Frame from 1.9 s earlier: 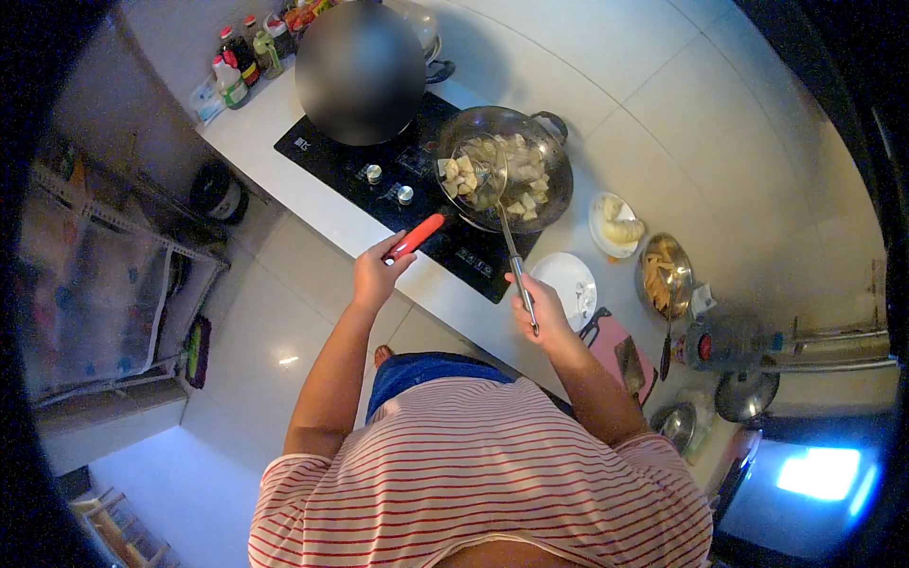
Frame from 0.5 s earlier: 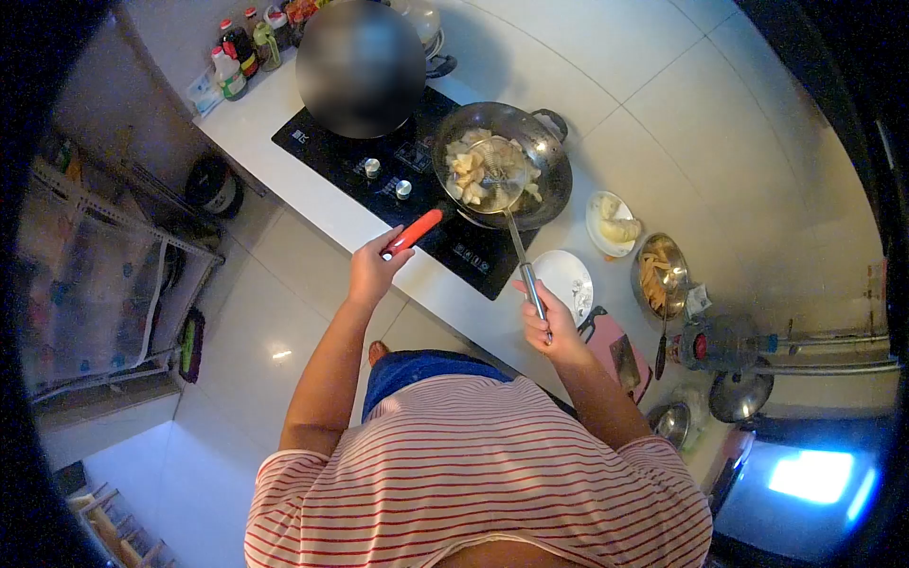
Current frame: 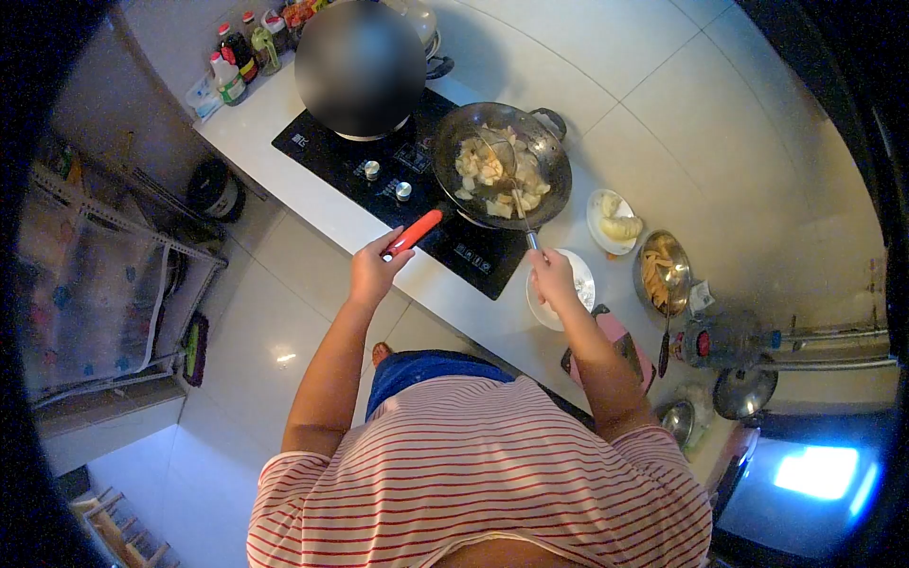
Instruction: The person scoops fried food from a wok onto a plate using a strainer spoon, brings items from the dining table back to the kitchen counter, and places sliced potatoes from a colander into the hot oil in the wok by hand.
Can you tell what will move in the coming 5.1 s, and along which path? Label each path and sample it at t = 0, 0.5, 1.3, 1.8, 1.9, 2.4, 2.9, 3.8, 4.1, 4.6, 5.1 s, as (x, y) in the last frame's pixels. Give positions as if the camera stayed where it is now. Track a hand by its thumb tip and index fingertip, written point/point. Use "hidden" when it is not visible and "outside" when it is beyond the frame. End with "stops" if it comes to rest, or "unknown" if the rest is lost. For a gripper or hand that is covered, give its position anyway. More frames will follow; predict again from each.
metal strainer spoon: (517, 199) (564, 196) (520, 226) (521, 198) (530, 197) (559, 200) (553, 211) (558, 194) (560, 199) (486, 202) (478, 198)
right hand: (533, 252)/(531, 261) (573, 246)/(575, 250) (549, 279)/(525, 281) (534, 248)/(534, 256) (544, 248)/(545, 255) (571, 247)/(569, 255) (573, 267)/(560, 274) (572, 256)/(566, 265) (560, 252)/(556, 260) (502, 263)/(480, 271) (500, 247)/(473, 248)

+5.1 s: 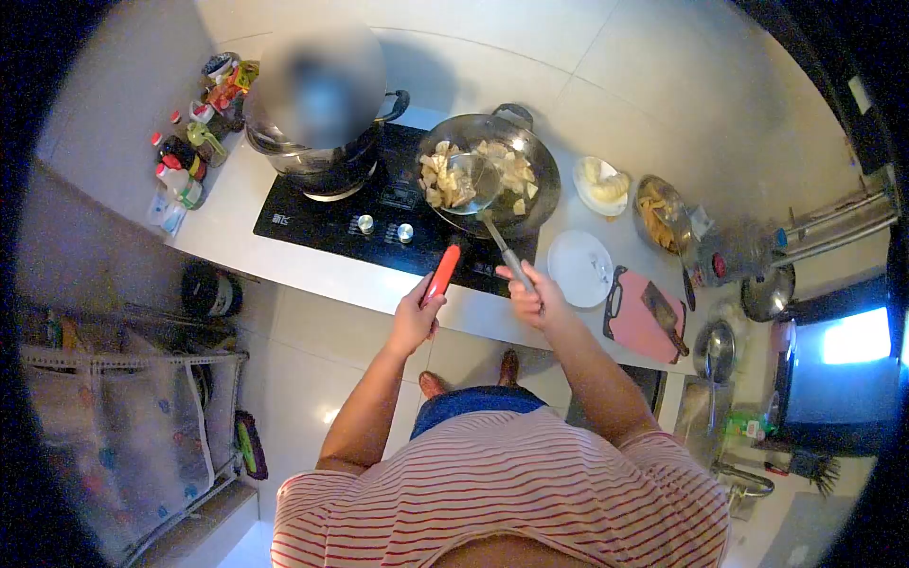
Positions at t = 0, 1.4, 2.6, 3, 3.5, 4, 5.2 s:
metal strainer spoon: (489, 223) (547, 216) (573, 207) (561, 205) (555, 207) (554, 211) (561, 220)
scoop of fried food pieces: (457, 182) (524, 167) (546, 157) (533, 155) (530, 155) (530, 157) (535, 168)
left hand: (442, 298)/(434, 276) (421, 340)/(414, 332) (535, 320)/(531, 315) (424, 424)/(420, 421) (405, 427)/(403, 425) (412, 433)/(408, 431) (414, 429)/(411, 427)
right hand: (527, 262)/(501, 270) (577, 259)/(556, 268) (607, 252)/(590, 267) (594, 252)/(578, 268) (586, 257)/(569, 271) (583, 257)/(568, 272) (592, 267)/(575, 283)

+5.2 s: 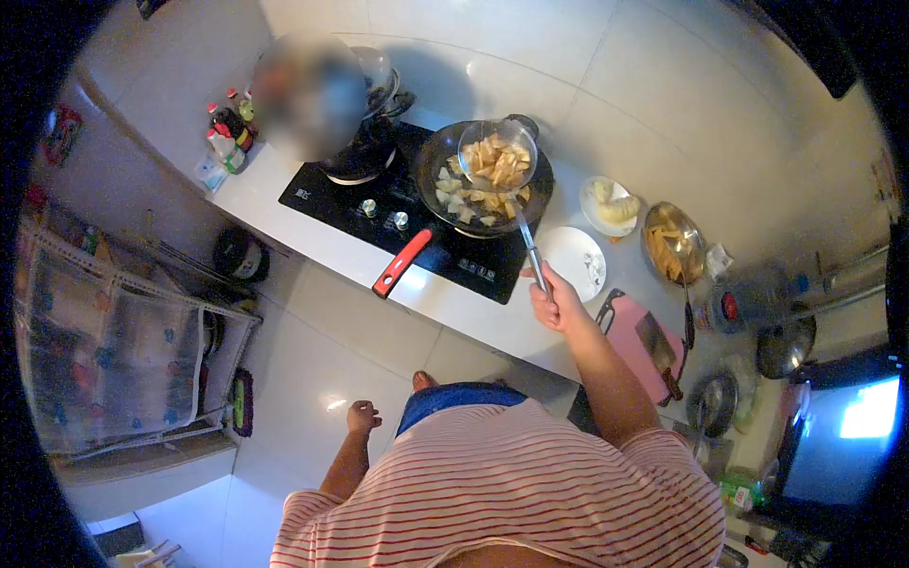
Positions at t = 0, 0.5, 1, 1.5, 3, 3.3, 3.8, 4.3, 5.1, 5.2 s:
metal strainer spoon: (518, 212) (512, 221) (511, 216) (516, 212) (521, 213) (511, 215) (504, 220) (509, 220) (532, 232) (554, 243)
scoop of fried food pieces: (496, 159) (496, 175) (492, 170) (495, 158) (499, 154) (494, 162) (484, 165) (489, 168) (515, 174) (539, 184)
right hand: (548, 263)/(527, 277) (542, 264)/(522, 277) (536, 263)/(516, 275) (543, 263)/(523, 278) (550, 269)/(529, 282) (544, 270)/(524, 284) (534, 271)/(514, 285) (532, 263)/(512, 273) (557, 282)/(535, 292) (579, 300)/(556, 309)

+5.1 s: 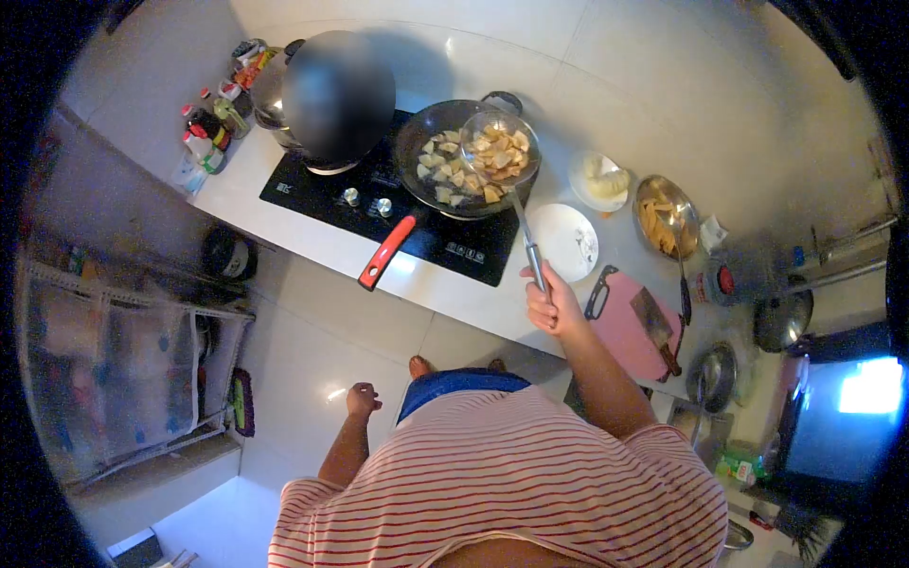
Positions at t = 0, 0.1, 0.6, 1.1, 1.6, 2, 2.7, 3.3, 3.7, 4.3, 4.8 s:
metal strainer spoon: (520, 212) (544, 223) (586, 273) (594, 269) (599, 225) (528, 170) (464, 200) (497, 188) (499, 189) (491, 209) (500, 201)
scoop of fried food pieces: (500, 152) (525, 161) (574, 236) (555, 241) stops
scoop of fried food pieces: hidden hidden hidden hidden hidden hidden (437, 170) (467, 138) (474, 134) (468, 168) (473, 154)
right hand: (549, 263)/(527, 274) (572, 281)/(549, 291) (589, 328)/(580, 339) (591, 330)/(599, 329) (598, 301)/(586, 307) (548, 216)/(558, 222) (502, 240)/(490, 255) (537, 243)/(511, 249) (531, 253)/(508, 260) (523, 258)/(504, 268) (530, 259)/(511, 268)

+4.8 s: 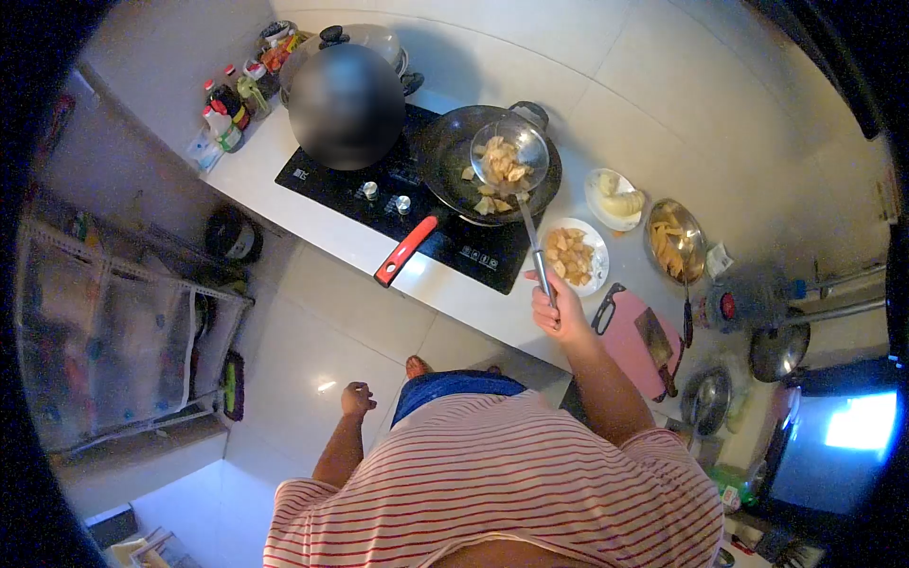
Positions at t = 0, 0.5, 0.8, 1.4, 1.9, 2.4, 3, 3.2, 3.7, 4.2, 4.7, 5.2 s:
metal strainer spoon: (525, 210) (527, 220) (556, 235) (615, 292) (613, 289) (624, 258) (546, 197) (519, 211) (484, 197) (515, 196) (533, 193) (526, 210)
scoop of fried food pieces: (500, 160) (505, 163) (538, 175) (598, 261) (576, 259) hidden hidden hidden hidden hidden hidden hidden
scoop of fried food pieces: hidden hidden hidden hidden hidden hidden hidden (461, 182) (446, 162) (476, 145) (511, 141) (506, 159)
left hand: (367, 387)/(367, 387) (370, 386)/(370, 385) (370, 382)/(371, 381) (387, 368)/(387, 368) (387, 373)/(386, 372) (385, 374)/(385, 374) (367, 396)/(367, 395) (367, 395)/(367, 395) (368, 388)/(368, 387) stops
right hand: (550, 270)/(530, 277) (549, 272)/(530, 278) (575, 296)/(554, 299) (609, 349)/(603, 355) (607, 350)/(606, 359) (615, 338)/(606, 345) (572, 242)/(577, 255) (561, 242)/(553, 261) (520, 232)/(506, 248) (553, 246)/(529, 252) (560, 253)/(536, 258) (551, 261)/(530, 267)

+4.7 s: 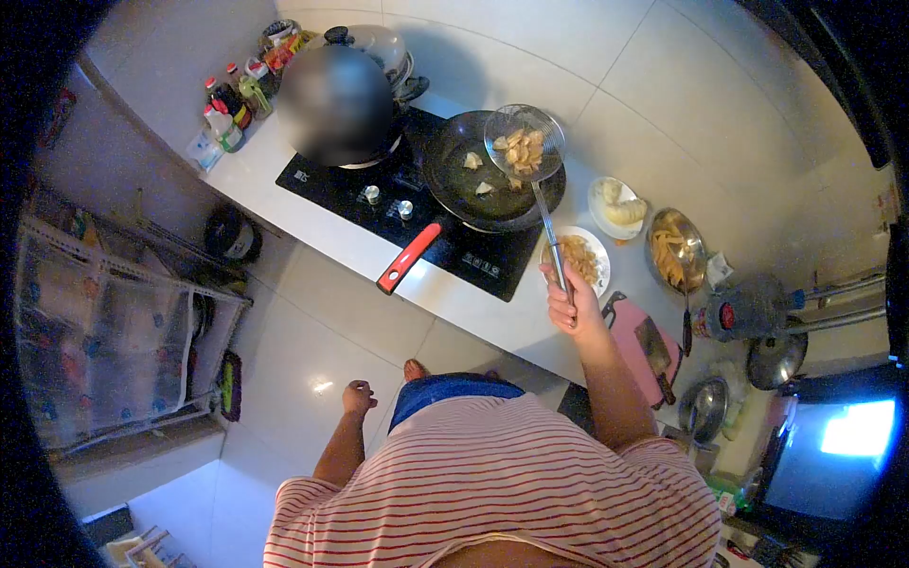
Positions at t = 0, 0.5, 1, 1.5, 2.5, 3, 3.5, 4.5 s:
metal strainer spoon: (541, 203) (533, 219) (531, 223) (552, 220) (544, 217) (528, 224) (534, 223) (624, 289)
scoop of fried food pieces: (520, 149) (513, 167) (512, 174) (533, 167) (522, 163) (506, 182) (520, 163) (618, 247)
right hand: (566, 264)/(543, 269) (557, 271)/(536, 276) (551, 274)/(529, 279) (570, 282)/(547, 287) (566, 277)/(545, 283) (552, 273)/(532, 279) (554, 273)/(533, 280) (621, 348)/(608, 352)

